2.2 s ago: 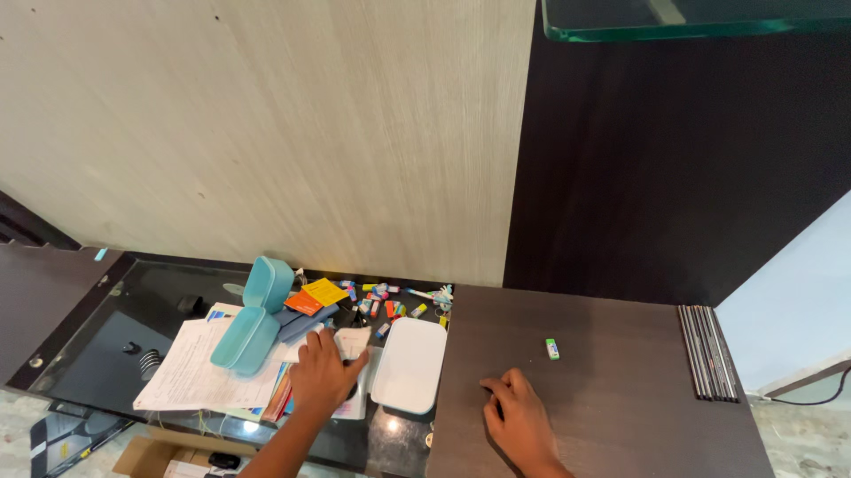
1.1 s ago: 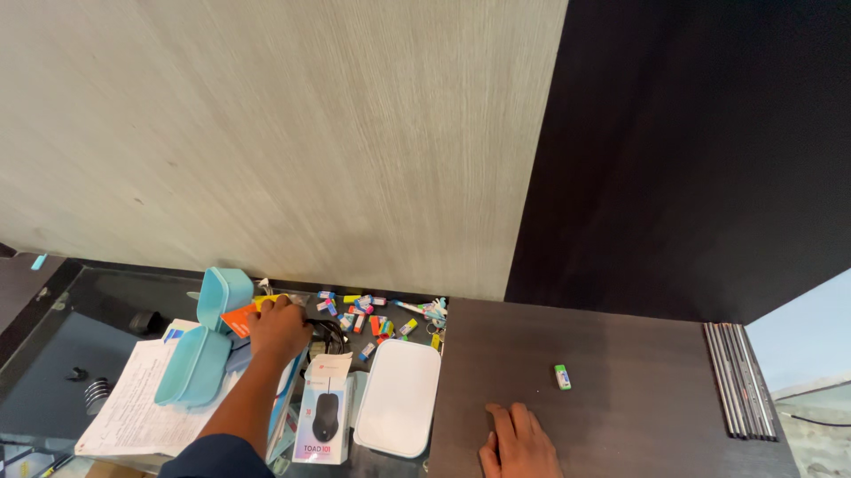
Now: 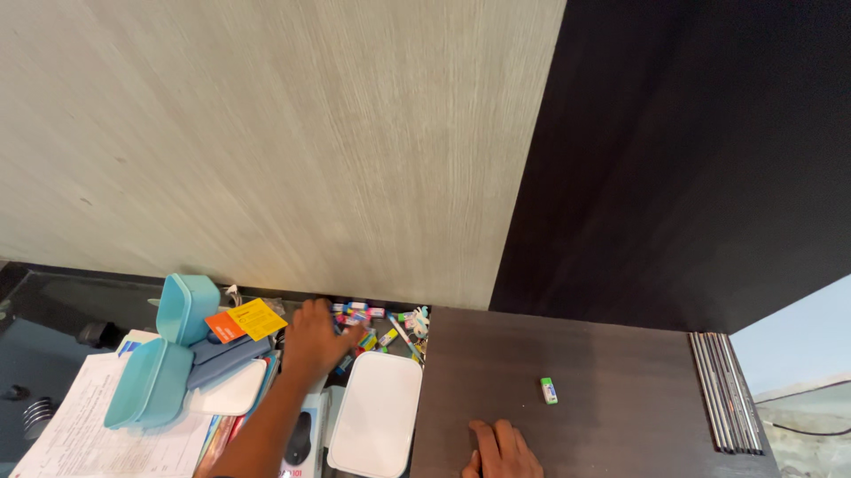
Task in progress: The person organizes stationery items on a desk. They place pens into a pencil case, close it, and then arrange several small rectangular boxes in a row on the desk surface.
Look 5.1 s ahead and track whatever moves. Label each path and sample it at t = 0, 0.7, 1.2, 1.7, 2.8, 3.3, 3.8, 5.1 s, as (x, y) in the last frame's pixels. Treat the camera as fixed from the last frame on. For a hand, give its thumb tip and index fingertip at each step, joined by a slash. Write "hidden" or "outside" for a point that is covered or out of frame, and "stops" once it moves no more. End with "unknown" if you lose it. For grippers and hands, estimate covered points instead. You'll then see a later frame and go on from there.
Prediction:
green and white eraser: (548, 390) (548, 390) (548, 390) (548, 390) (548, 390) (548, 390) (568, 352) (588, 336)
orange eraser: hidden hidden hidden hidden (523, 363) (523, 363) (523, 363) (543, 364)
left hand: (360, 324)/(326, 309) (375, 332)/(349, 309) (383, 344)/(357, 320) (375, 328)/(361, 325) (458, 420)/(454, 384) (485, 428)/(465, 394) (493, 430)/(470, 396) (497, 430)/(469, 391)
right hand: (480, 460)/(474, 420) (482, 454)/(477, 418) (482, 453)/(476, 417) (477, 453)/(473, 417) (472, 457)/(475, 428) (544, 420)/(552, 404) (565, 362)/(574, 365) (542, 374)/(549, 365)

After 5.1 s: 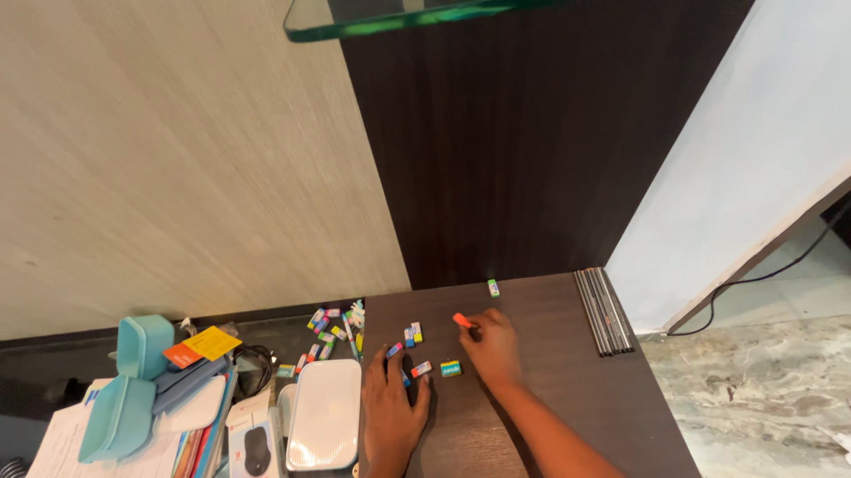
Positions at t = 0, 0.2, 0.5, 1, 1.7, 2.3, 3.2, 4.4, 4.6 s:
orange eraser: (461, 320) (498, 313) (496, 306) (497, 304) (496, 306) (495, 305) (490, 306) stops
right hand: (462, 329)/(467, 320) (496, 322)/(504, 316) (496, 315)/(502, 309) (491, 314)/(504, 305) (489, 310)/(499, 299) (486, 300)/(502, 297) (480, 304)/(500, 289) (479, 318)/(497, 305) (469, 378)/(478, 358)

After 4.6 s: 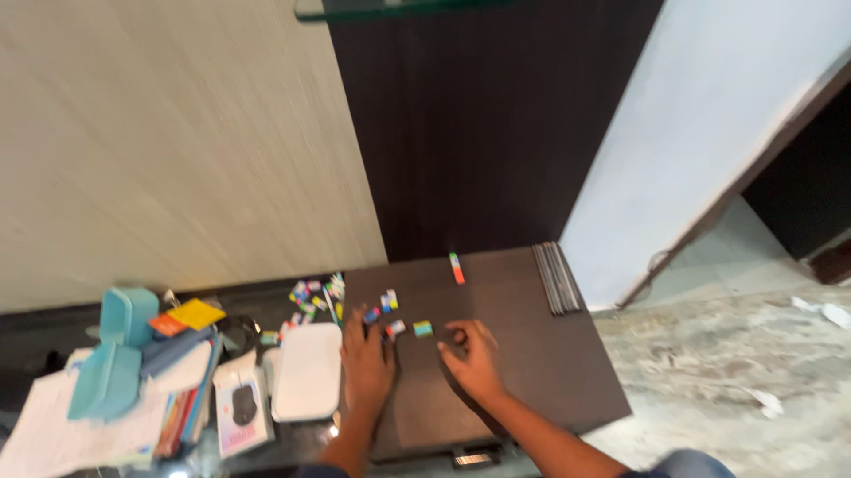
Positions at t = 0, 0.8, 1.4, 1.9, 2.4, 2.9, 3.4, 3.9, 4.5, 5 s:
orange and white eraser: (395, 328) (478, 292) (470, 277) (466, 276) stops
yellow and white eraser: (392, 300) (392, 300) (392, 300) (392, 300) (392, 300) (392, 300) (392, 300) (392, 300) (397, 297) (462, 303)
left hand: (391, 338)/(383, 324) (458, 328)/(455, 308) (447, 334)/(434, 313) (437, 346)/(431, 314) (439, 347)/(432, 313) (422, 351)/(413, 313) (430, 356)/(418, 333) (419, 356)/(412, 336) (405, 302)/(391, 298) (464, 302)/(455, 311)
right hand: (442, 346)/(450, 328) (477, 293)/(481, 290) (472, 288)/(476, 280) (471, 289)/(469, 276) (470, 290)/(467, 279) (477, 290)/(474, 274) (463, 341)/(461, 327) (433, 353)/(440, 321) (441, 350)/(449, 320) (461, 321)/(466, 305)

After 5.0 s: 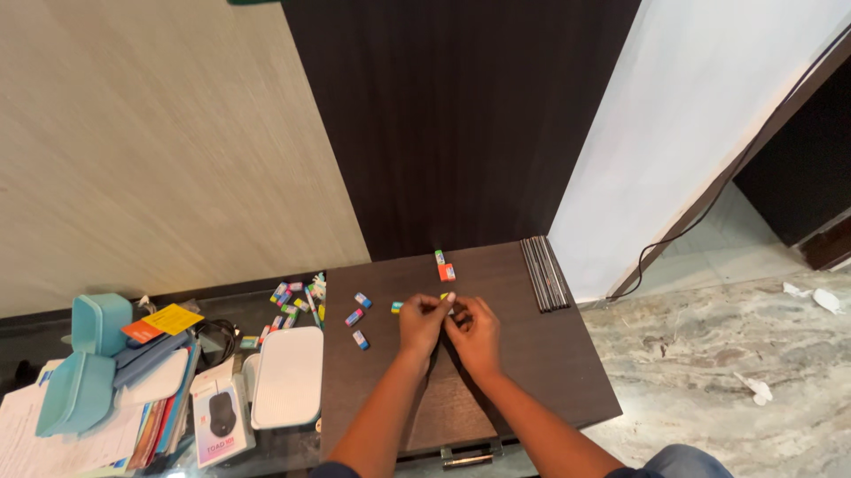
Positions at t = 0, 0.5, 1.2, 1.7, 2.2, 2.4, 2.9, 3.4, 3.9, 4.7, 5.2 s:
blue and white eraser: (360, 340) (360, 340) (360, 340) (360, 340) (363, 351) (396, 317) (434, 269) (453, 314) (448, 311) stops
left hand: (451, 297)/(442, 306) (429, 331)/(418, 329) (431, 336)/(421, 333) (411, 342)/(403, 335) (371, 353)/(358, 347) (403, 315)/(391, 317) (435, 266)/(427, 272) (384, 313)/(378, 310) (379, 339)/(360, 329) (380, 341)/(362, 334) (370, 318)/(355, 299)
right hand: (447, 317)/(453, 300) (444, 308)/(451, 304) (447, 313)/(445, 298) (449, 311)/(452, 301) (445, 338)/(440, 327) (423, 339)/(423, 317) (435, 285)/(441, 269) (454, 324)/(458, 314) (445, 321)/(454, 316) (443, 321)/(452, 316) (435, 319)/(459, 304)

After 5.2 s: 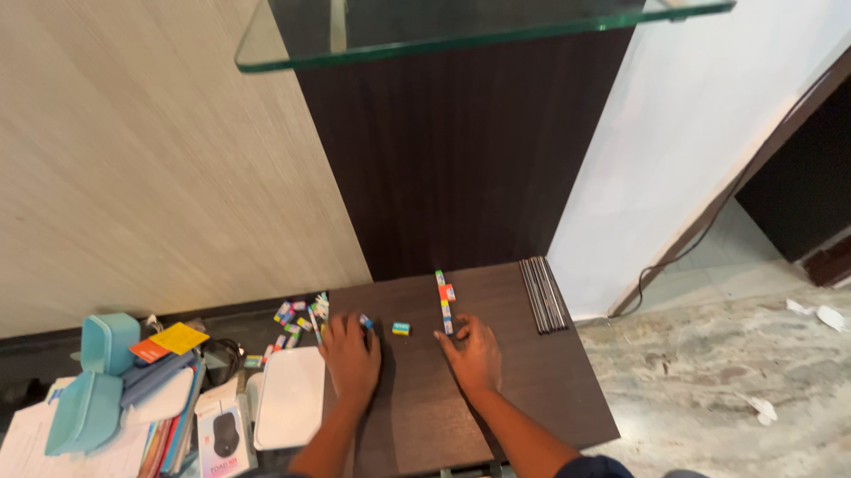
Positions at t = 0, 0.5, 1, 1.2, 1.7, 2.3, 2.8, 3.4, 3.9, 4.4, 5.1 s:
blue and white eraser: (366, 321) (387, 298) (432, 315) (443, 319) (459, 326) stops
left hand: (372, 332)/(358, 314) (391, 296)/(381, 299) (426, 307)/(415, 302) (431, 316)/(421, 310) (443, 353)/(435, 331) (445, 355)/(442, 332) (444, 354)/(443, 332) (445, 353)/(443, 331) (447, 354)/(443, 332) (446, 355)/(442, 331) (395, 334)/(394, 312)
right hand: (437, 334)/(459, 319) (442, 326)/(461, 312) (427, 331)/(425, 305) (442, 333)/(447, 315) (461, 339)/(464, 326) (460, 337)/(461, 325) (460, 338)/(458, 325) (456, 340)/(458, 328) (453, 335)/(458, 331) (456, 335)/(458, 330) (465, 338)/(465, 331)

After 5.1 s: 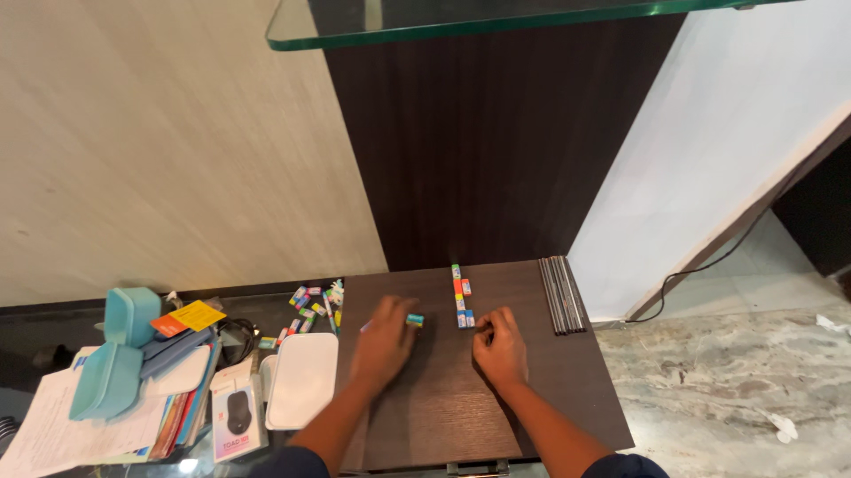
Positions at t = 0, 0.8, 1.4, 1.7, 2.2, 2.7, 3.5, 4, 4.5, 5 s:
pink and white eraser: (366, 327) (458, 343) (465, 341) stops
pink and white eraser: hidden hidden hidden hidden hidden hidden hidden (310, 297) (336, 297) (452, 347)
left hand: (412, 326)/(412, 304) (453, 344)/(445, 336) (445, 379)/(442, 366) (446, 379)/(444, 366) (445, 381)/(442, 368) (439, 369)/(433, 359) (309, 306)/(303, 294) (313, 307)/(308, 298) (343, 302)/(338, 295) (452, 349)/(448, 336)
right hand: (482, 334)/(482, 327) (460, 360)/(467, 342) (460, 353)/(467, 352) (461, 353)/(468, 350) (462, 353)/(470, 350) (448, 359)/(453, 343) (411, 367)/(408, 357) (412, 367)/(408, 357) (410, 364)/(408, 353) (453, 362)/(456, 341)

